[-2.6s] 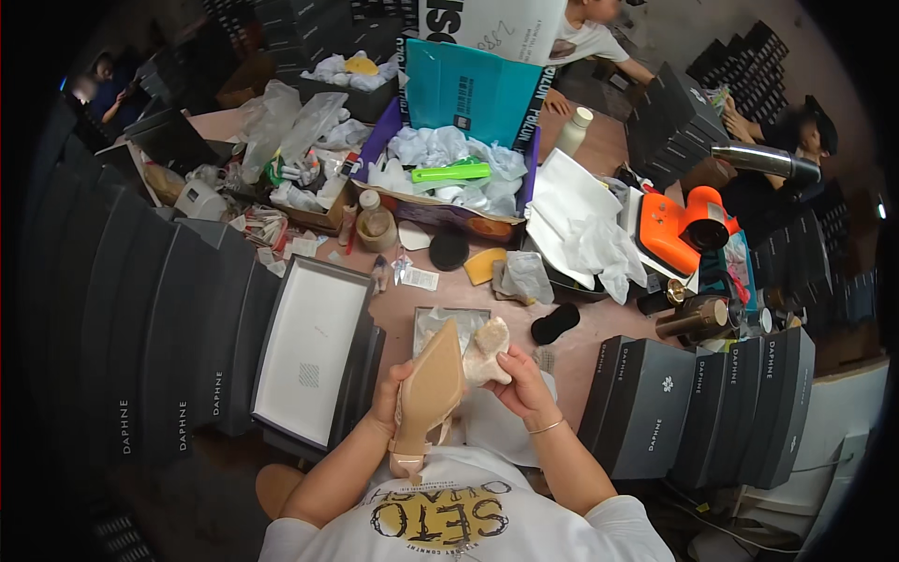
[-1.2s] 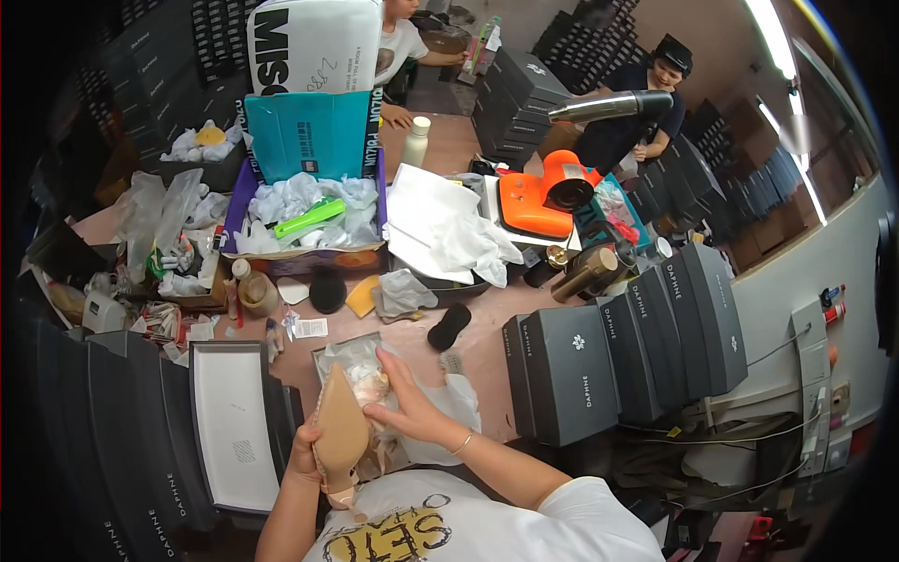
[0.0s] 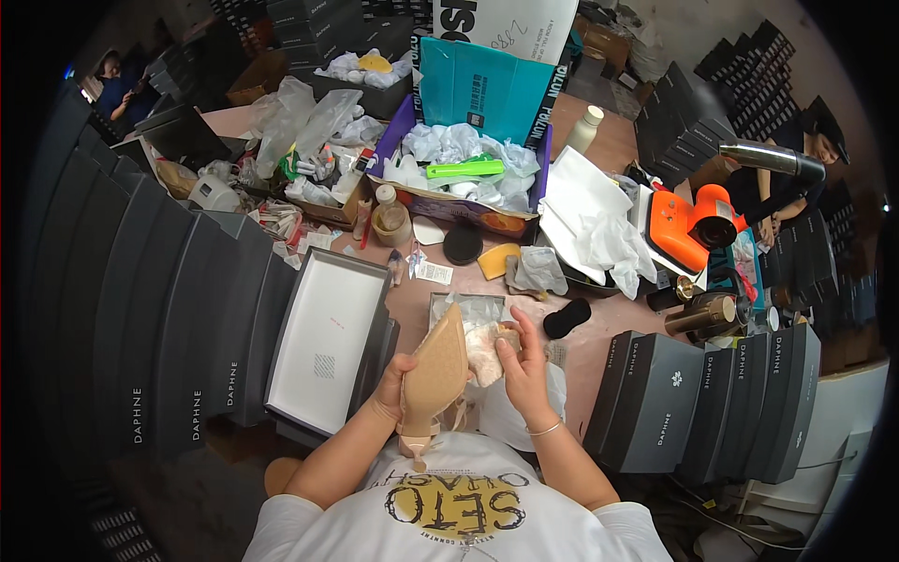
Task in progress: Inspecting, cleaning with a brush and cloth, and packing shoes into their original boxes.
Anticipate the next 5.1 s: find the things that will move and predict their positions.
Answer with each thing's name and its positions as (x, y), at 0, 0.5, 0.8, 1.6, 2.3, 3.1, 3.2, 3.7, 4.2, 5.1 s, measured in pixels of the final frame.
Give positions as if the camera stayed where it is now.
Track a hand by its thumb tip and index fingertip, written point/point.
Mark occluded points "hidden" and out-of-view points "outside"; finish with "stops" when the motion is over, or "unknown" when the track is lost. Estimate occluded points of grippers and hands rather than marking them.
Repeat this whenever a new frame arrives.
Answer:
small white and yellow cleaning cloth pad: (486, 353) (484, 352) (481, 351) (425, 216) (394, 203) (411, 198) (396, 211) (437, 388) (438, 397) (410, 414)
left hand: (412, 360)/(458, 343) (413, 370)/(449, 343) (406, 351)/(452, 329) (410, 345)/(442, 343) (399, 352)/(430, 353) (409, 352)/(443, 356) (408, 349)/(439, 352) (423, 352)/(453, 353) (425, 366)/(458, 364) (408, 354)/(447, 354)
right hand: (498, 342)/(501, 317) (473, 360)/(468, 343) (476, 355)/(480, 350) (425, 224)/(418, 204) (403, 210)/(387, 184) (417, 204)/(409, 176) (406, 215)/(390, 191) (445, 396)/(436, 382) (440, 388)/(451, 382) (426, 386)/(433, 374)

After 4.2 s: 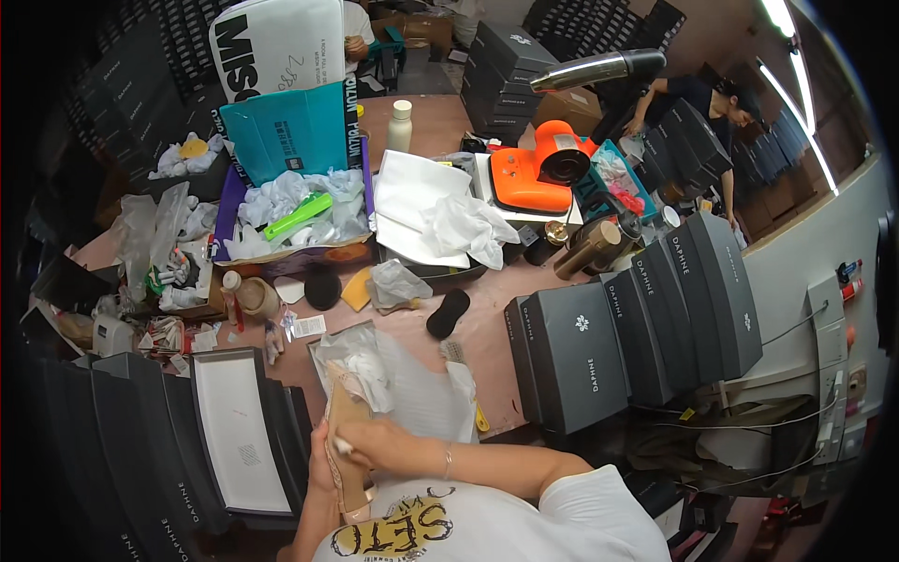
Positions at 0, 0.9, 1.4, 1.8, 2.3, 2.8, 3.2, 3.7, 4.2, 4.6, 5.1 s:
beige pointed high-heel shoe: (347, 438) (332, 426) (341, 442) (346, 455) (348, 455) (345, 454) (339, 451) (363, 421) (420, 368) stops
beige pointed high-heel shoe: (341, 377) (341, 377) (341, 377) (341, 377) (341, 377) (341, 377) (341, 377) (345, 387) (348, 395) (367, 413) (388, 431)
small white and yellow cleaning cloth pad: (344, 444) (326, 470) (332, 484) (357, 440) (345, 408) (314, 399) (346, 483) (419, 416) (434, 383) (416, 348) (383, 325)
left hand: (321, 421)/(352, 405) (300, 417)/(336, 401) (309, 431)/(343, 415) (319, 430)/(357, 411) (318, 430)/(356, 413) (312, 422)/(351, 409) (307, 431)/(348, 417) (331, 399)/(368, 383) (382, 428)/(367, 414) (376, 457)/(375, 430) (362, 404)/(383, 381)
right hand: (343, 435)/(349, 426) (328, 439)/(327, 426) (339, 471)/(338, 461) (365, 448)/(368, 438) (364, 458)/(365, 446) (330, 443)/(330, 431) (356, 473)/(357, 465) (411, 399)/(404, 405) (426, 385)/(430, 385) (420, 338)/(405, 331) (382, 343)/(379, 334)

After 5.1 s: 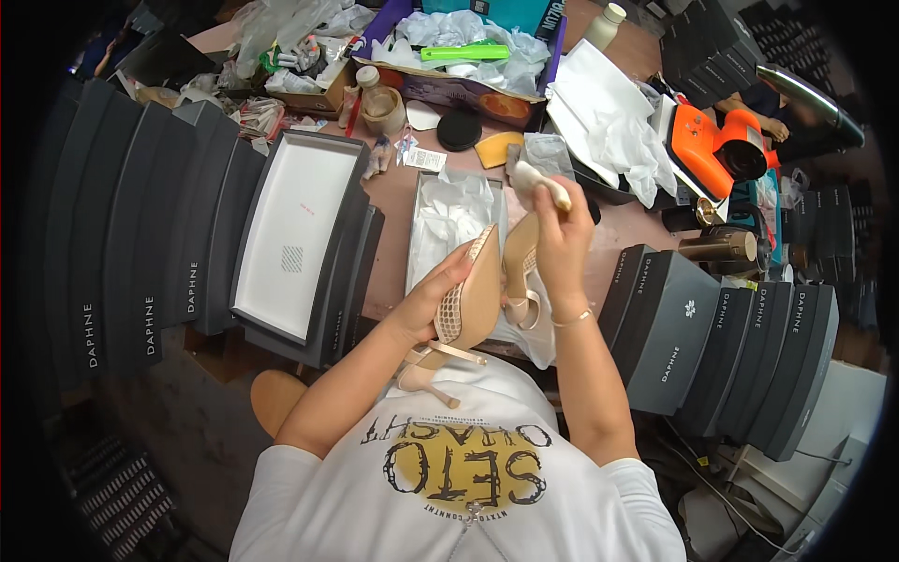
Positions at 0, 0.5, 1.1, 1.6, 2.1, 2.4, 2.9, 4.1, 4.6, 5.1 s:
beige pointed high-heel shoe: (468, 302) (459, 317) (449, 325) (446, 322) (446, 325) (445, 308) (444, 314) (437, 258) (431, 250) (441, 243)
small white and yellow cleaning cloth pad: (537, 185) (477, 282) (471, 300) (464, 320) (439, 284) (428, 333) (437, 337) (580, 329) stops
left hand: (465, 257)/(491, 247) (453, 264)/(491, 271) (442, 267)/(487, 278) (439, 271)/(482, 276) (438, 271)/(471, 265) (429, 261)/(472, 264) (435, 261)/(481, 267) (450, 219)/(419, 195) (434, 274)/(427, 257) (453, 305)/(452, 299)
right hand: (527, 203)/(526, 193) (482, 304)/(482, 297) (476, 308)/(484, 300) (478, 370)/(486, 366) (450, 312)/(459, 304) (452, 317)/(464, 310) (466, 354)/(477, 351) (464, 264)/(459, 263) (463, 261)/(464, 256) (446, 252)/(437, 240)

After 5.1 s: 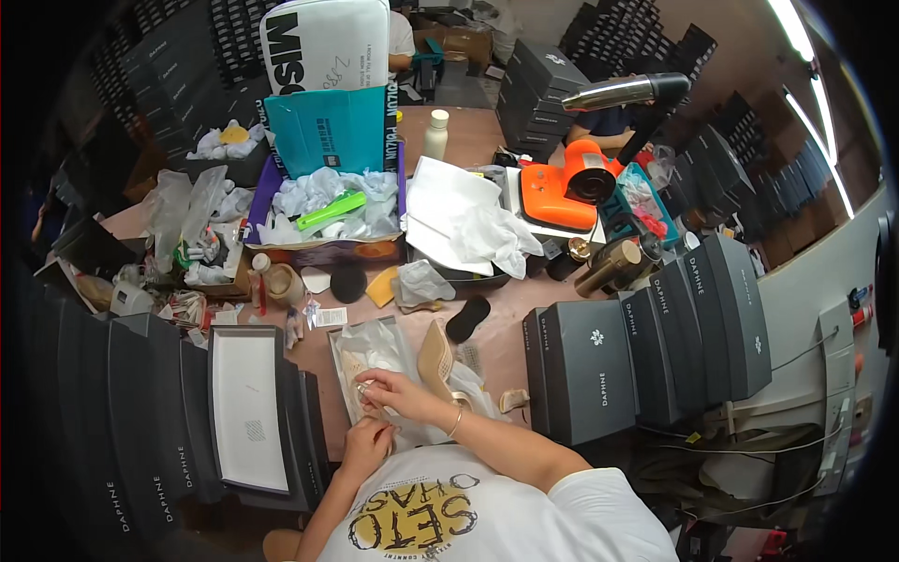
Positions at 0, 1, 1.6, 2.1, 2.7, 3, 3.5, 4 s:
beige pointed high-heel shoe: (361, 385) (364, 394) (364, 393) (348, 397) (347, 397) (350, 392) (346, 396) (358, 392)
left hand: (391, 429)/(389, 425) (371, 426)/(377, 427) (373, 415)/(385, 419) (386, 422)/(394, 424) (386, 420)/(391, 408) (385, 421)/(392, 409) (387, 421)/(393, 409) (381, 426)/(389, 417)
right hand: (366, 391)/(356, 383) (381, 429)/(379, 424) (384, 421)/(379, 417) (393, 417)/(391, 414) (396, 400)/(393, 401) (399, 400)/(396, 402) (401, 403)/(397, 403) (390, 425)/(380, 407)

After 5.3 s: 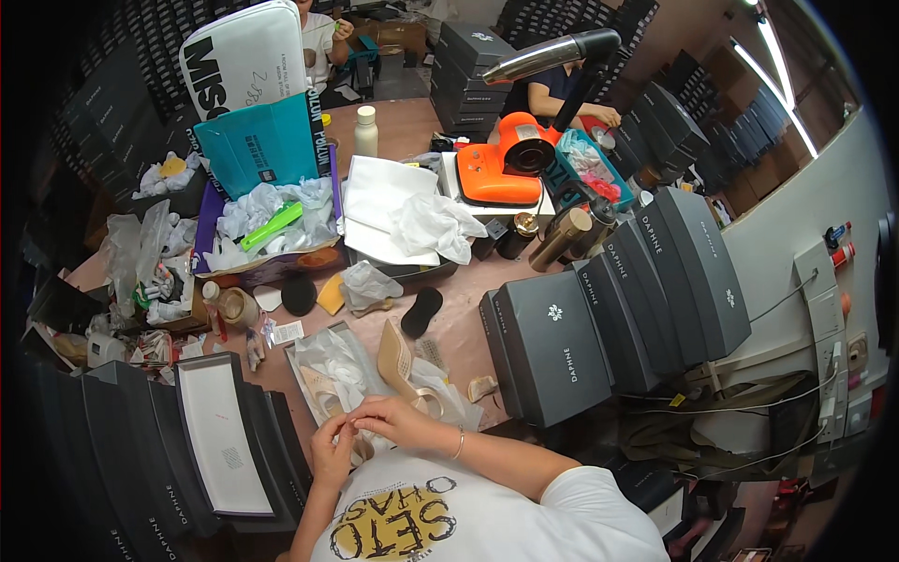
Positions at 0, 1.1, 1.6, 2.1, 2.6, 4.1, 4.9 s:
beige pointed high-heel shoe: (399, 365) (399, 365) (399, 365) (399, 365) (406, 366) (415, 384) (411, 385)
left hand: (351, 425)/(353, 420) (359, 439)/(358, 430) (363, 439)/(365, 429) (315, 416)/(296, 397) (396, 395)/(408, 397) (401, 400)/(409, 395) (398, 416)/(410, 419)
right hand: (358, 426)/(354, 420) (363, 424)/(364, 426) (363, 430)/(354, 426) (427, 378)/(426, 363) (409, 412)/(411, 398) (411, 401)/(404, 387) (407, 420)/(402, 410)

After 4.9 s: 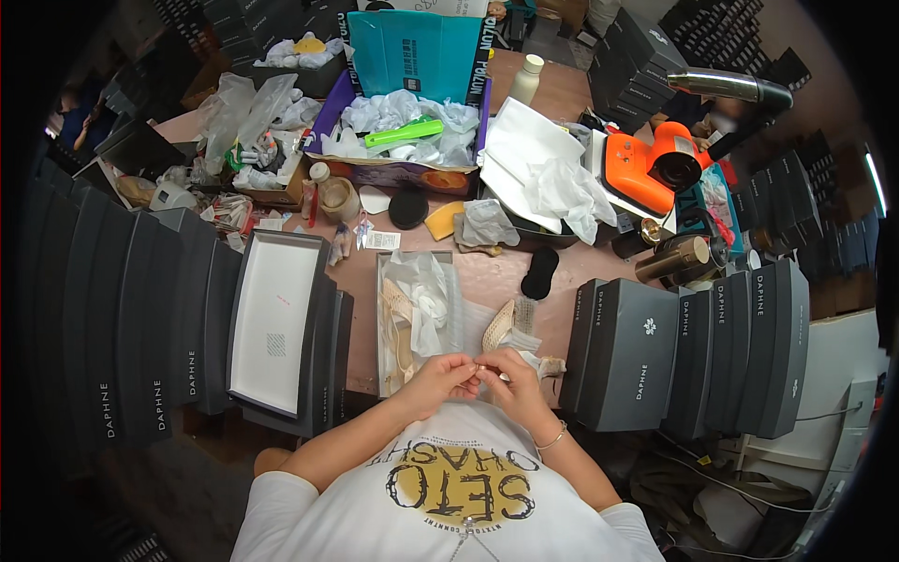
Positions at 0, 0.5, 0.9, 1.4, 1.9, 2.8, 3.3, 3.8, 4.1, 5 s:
left hand: (472, 365)/(480, 373) (485, 335)/(500, 334) (479, 350)/(489, 354) (483, 355)/(492, 360) (484, 357)/(495, 355) (487, 356)/(498, 348) (486, 357)/(492, 348) (470, 369)/(475, 358) (464, 359)/(469, 355) (488, 364)/(492, 361)
right hand: (481, 373)/(480, 361) (497, 347)/(493, 333) (500, 351)/(496, 349) (512, 347)/(510, 349) (516, 347)/(514, 348) (518, 349)/(516, 351) (510, 353)/(509, 354) (488, 369)/(481, 358) (469, 375)/(465, 371) (497, 345)/(493, 336)

